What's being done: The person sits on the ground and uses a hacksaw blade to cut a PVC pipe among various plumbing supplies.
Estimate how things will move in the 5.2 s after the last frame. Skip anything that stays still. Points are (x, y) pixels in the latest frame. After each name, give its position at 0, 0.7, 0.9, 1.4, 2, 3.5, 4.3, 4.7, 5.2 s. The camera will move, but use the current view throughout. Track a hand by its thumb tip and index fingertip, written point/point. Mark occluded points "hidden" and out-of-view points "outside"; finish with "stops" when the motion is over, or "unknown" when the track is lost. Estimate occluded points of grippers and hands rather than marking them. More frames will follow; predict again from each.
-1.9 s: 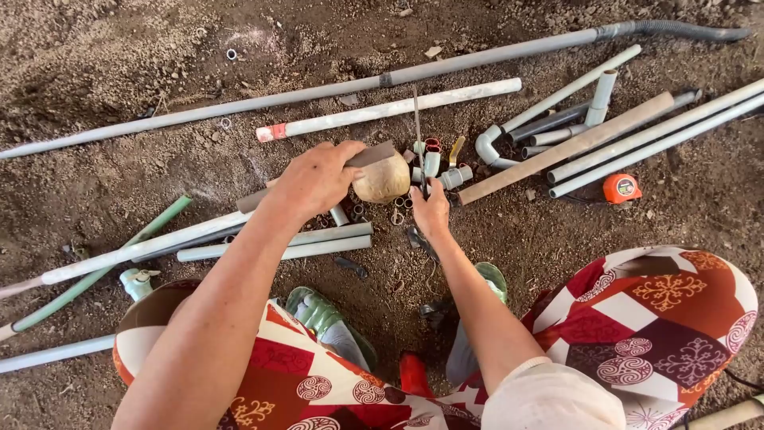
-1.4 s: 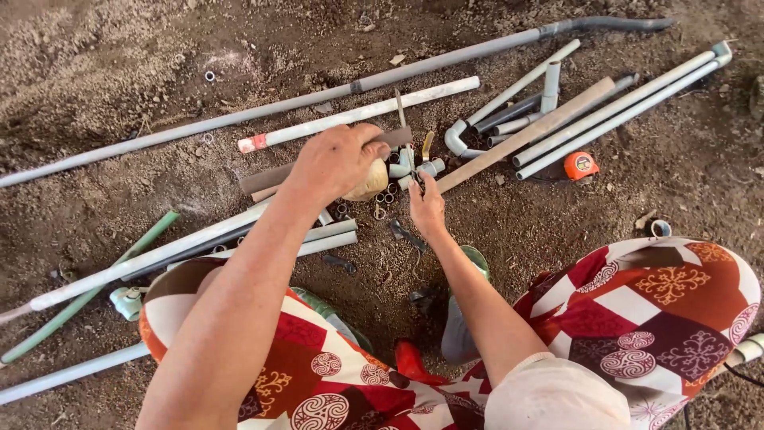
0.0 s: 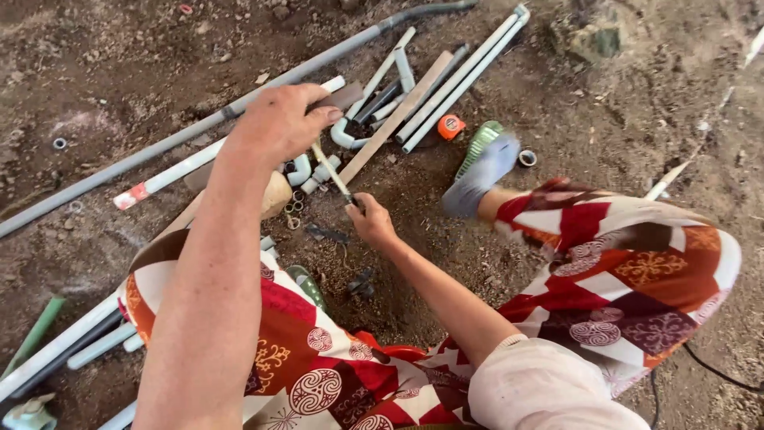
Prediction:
hacksaw blade with dark handle: (334, 176) (327, 198) (334, 208) (341, 206) (324, 211) (302, 208) (306, 203) (301, 204) (301, 209)
grey-brown PVC pipe: (275, 136) (246, 125) (165, 157) (183, 292) (166, 290) stops
short reddish-brown PVC pipe: (186, 216) (186, 216) (186, 216) (186, 216) (197, 190) (240, 190) (249, 183) (236, 198) (235, 191)
left hand: (339, 118)/(329, 104) (286, 124)/(301, 111) (186, 158)/(163, 122) (206, 259)/(195, 264) (216, 217)/(204, 211) (270, 204)/(267, 202) (269, 211)/(266, 209) (265, 206)/(259, 213) (267, 202)/(259, 213)
right hand: (347, 207)/(353, 197) (337, 220)/(340, 206) (350, 234)/(349, 224) (366, 239)/(363, 226) (350, 246)/(351, 234) (330, 230)/(325, 227) (334, 221)/(328, 216) (331, 224)/(326, 218) (330, 231)/(326, 227)

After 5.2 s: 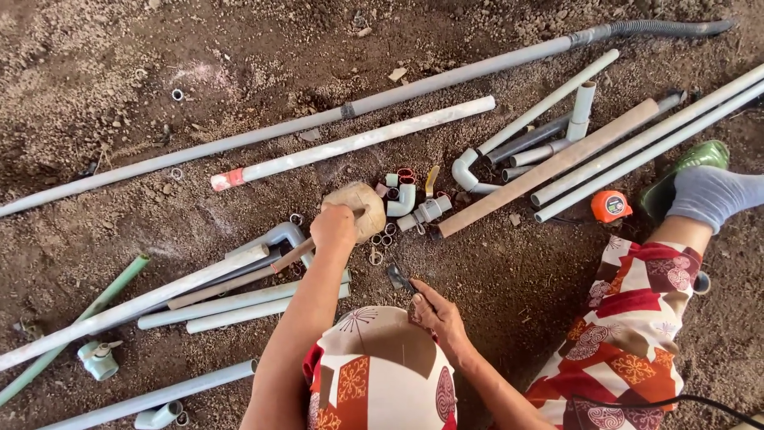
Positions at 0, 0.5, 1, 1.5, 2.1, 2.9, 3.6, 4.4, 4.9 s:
hacksaw blade with dark handle: (389, 251) (377, 220) (389, 244) (369, 207) (386, 237) (371, 207) (377, 221) (384, 229) (369, 206)
right hand: (416, 300)/(411, 281) (387, 243)/(384, 228) (417, 296)/(411, 281) (382, 231)/(383, 221) (417, 293)/(411, 276) (385, 226)/(385, 214) (398, 258)/(392, 244) (412, 286)/(407, 270) (378, 231)/(380, 217)

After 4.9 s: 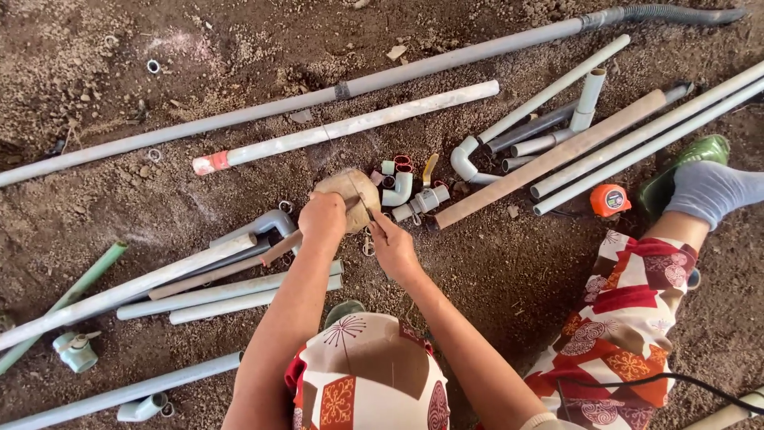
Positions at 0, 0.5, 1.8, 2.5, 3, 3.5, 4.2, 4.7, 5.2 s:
hacksaw blade with dark handle: (362, 198) (378, 224) (380, 201) (465, 280) (570, 307) (521, 313) (510, 285) (508, 305) (492, 293)
short reddish-brown PVC pipe: (310, 231) (313, 230) (309, 221) (130, 194) (421, 240) (380, 217) (369, 215) (360, 206) (357, 215)
left hand: (338, 210)/(330, 214) (341, 211)/(334, 211) (341, 195)/(333, 187) (184, 178)/(156, 171) (488, 229)/(462, 210) (478, 170)/(435, 167) (472, 156)/(426, 187) (441, 144)/(403, 163) (451, 157)/(419, 176)
right hand: (371, 226)/(373, 210) (411, 286)/(406, 267) (387, 218)/(385, 205) (472, 337)/(466, 290) (555, 390)/(558, 344) (523, 419)/(538, 387) (511, 396)/(527, 359) (506, 391)/(521, 349) (503, 378)/(514, 337)

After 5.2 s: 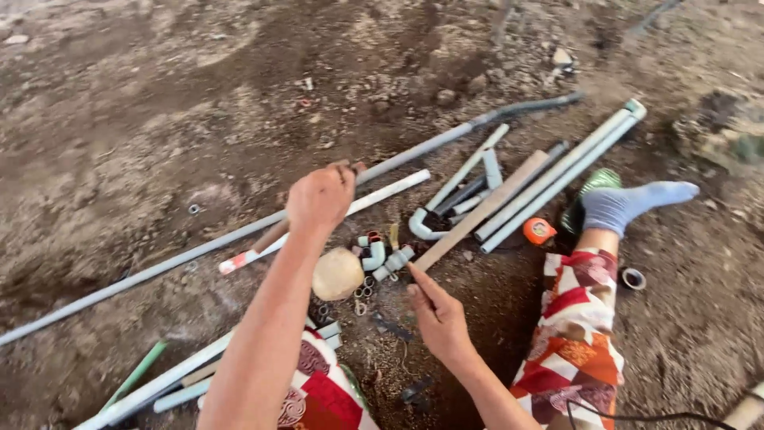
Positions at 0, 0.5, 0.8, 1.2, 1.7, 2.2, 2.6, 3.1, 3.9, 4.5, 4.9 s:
hacksaw blade with dark handle: (384, 236) (384, 230) (383, 221) (378, 222) (384, 227) (381, 223) (379, 223) (378, 222) (373, 223) (375, 207) (379, 206)
left hand: (342, 170)/(337, 191) (344, 160)/(332, 188) (347, 162)/(333, 185) (333, 159)/(326, 188) (335, 158)/(325, 185) (343, 162)/(329, 190) (340, 160)/(327, 188) (342, 162)/(328, 188) (330, 161)/(319, 186) (345, 167)/(334, 193) (354, 169)/(336, 194)

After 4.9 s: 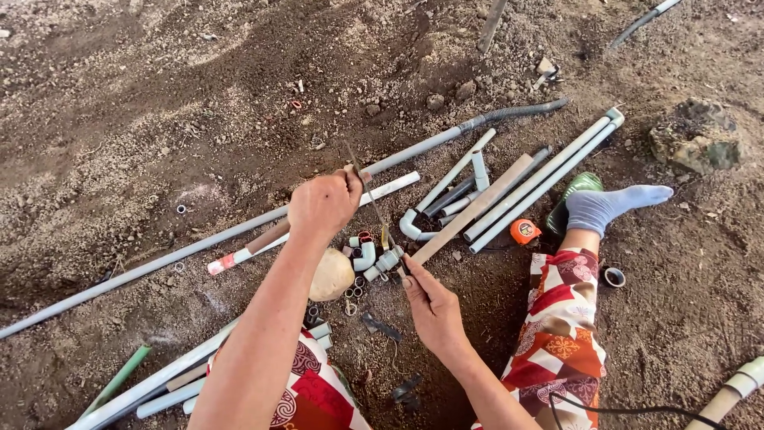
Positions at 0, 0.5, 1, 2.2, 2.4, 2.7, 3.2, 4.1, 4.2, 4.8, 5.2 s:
hacksaw blade with dark handle: (376, 208) (372, 197) (376, 199) (358, 213) (355, 207) (376, 201) (364, 213) (375, 218) (377, 215) (374, 221) (395, 223)
short reddish-brown PVC pipe: (309, 213) (313, 216) (316, 220) (287, 217) (287, 220) (316, 227) (297, 225) (311, 224) (312, 223) (304, 212) (312, 210)
left hand: (351, 172)/(333, 196) (348, 180)/(344, 179) (359, 183)/(346, 208) (326, 172)/(319, 195) (327, 174)/(318, 199) (355, 201)/(350, 196) (329, 195)/(330, 180) (348, 197)/(344, 201) (350, 197)/(346, 198) (342, 180)/(330, 201) (346, 178)/(347, 198)
right hand: (405, 286)/(405, 258) (399, 264)/(398, 241) (399, 249)/(396, 225) (387, 274)/(383, 248) (388, 281)/(385, 256) (396, 246)/(392, 224) (393, 282)/(391, 255) (402, 278)/(397, 254) (402, 276)/(399, 251) (407, 290)/(405, 262) (429, 293)/(417, 266)

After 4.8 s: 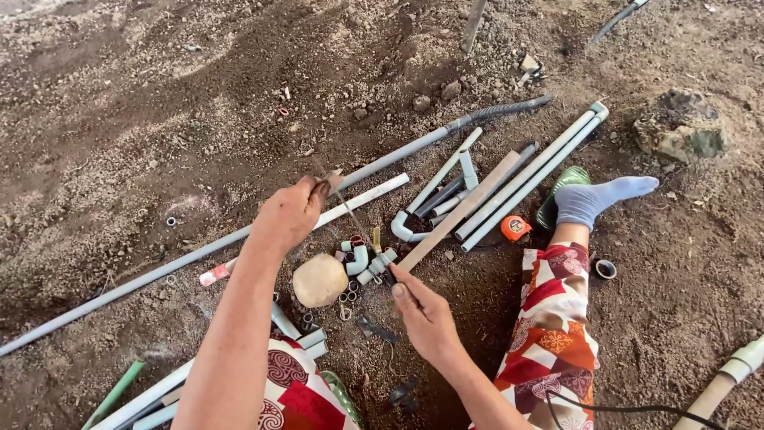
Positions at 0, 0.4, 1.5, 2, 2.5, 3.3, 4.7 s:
hacksaw blade with dark handle: (359, 226) (380, 226) (369, 207) (362, 222) (371, 220) (391, 242) (369, 233)
short reddish-brown PVC pipe: (289, 220) (296, 217) (312, 237) (289, 225) (304, 233) (288, 219) (298, 230)
left hand: (326, 186)/(315, 207) (329, 184)/(332, 203) (362, 211)/(352, 221) (330, 190)/(328, 200) (355, 205)/(345, 214) (326, 187)/(320, 197) (336, 199)/(332, 208)
right hand: (394, 293)/(392, 265) (415, 294)/(403, 268) (401, 278)/(394, 252) (406, 299)/(399, 274) (395, 282)/(390, 254) (418, 310)/(412, 277) (392, 284)/(386, 261)

